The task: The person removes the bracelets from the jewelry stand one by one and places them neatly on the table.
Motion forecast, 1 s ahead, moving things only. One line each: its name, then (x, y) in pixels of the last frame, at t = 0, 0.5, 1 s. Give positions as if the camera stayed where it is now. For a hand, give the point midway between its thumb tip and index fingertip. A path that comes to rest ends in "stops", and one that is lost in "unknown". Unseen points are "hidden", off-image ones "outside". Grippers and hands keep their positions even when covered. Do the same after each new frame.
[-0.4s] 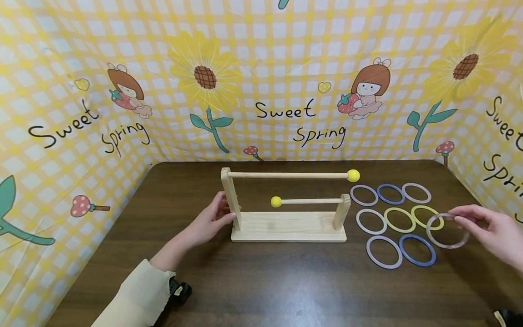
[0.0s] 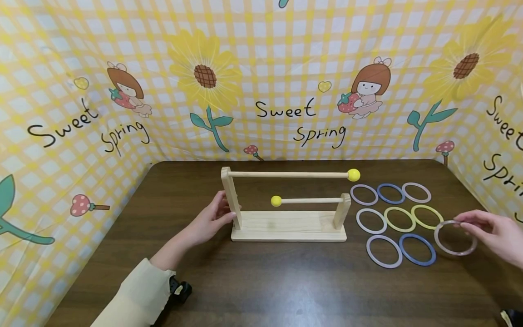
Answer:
right hand: (443, 222) (442, 229) (433, 232)

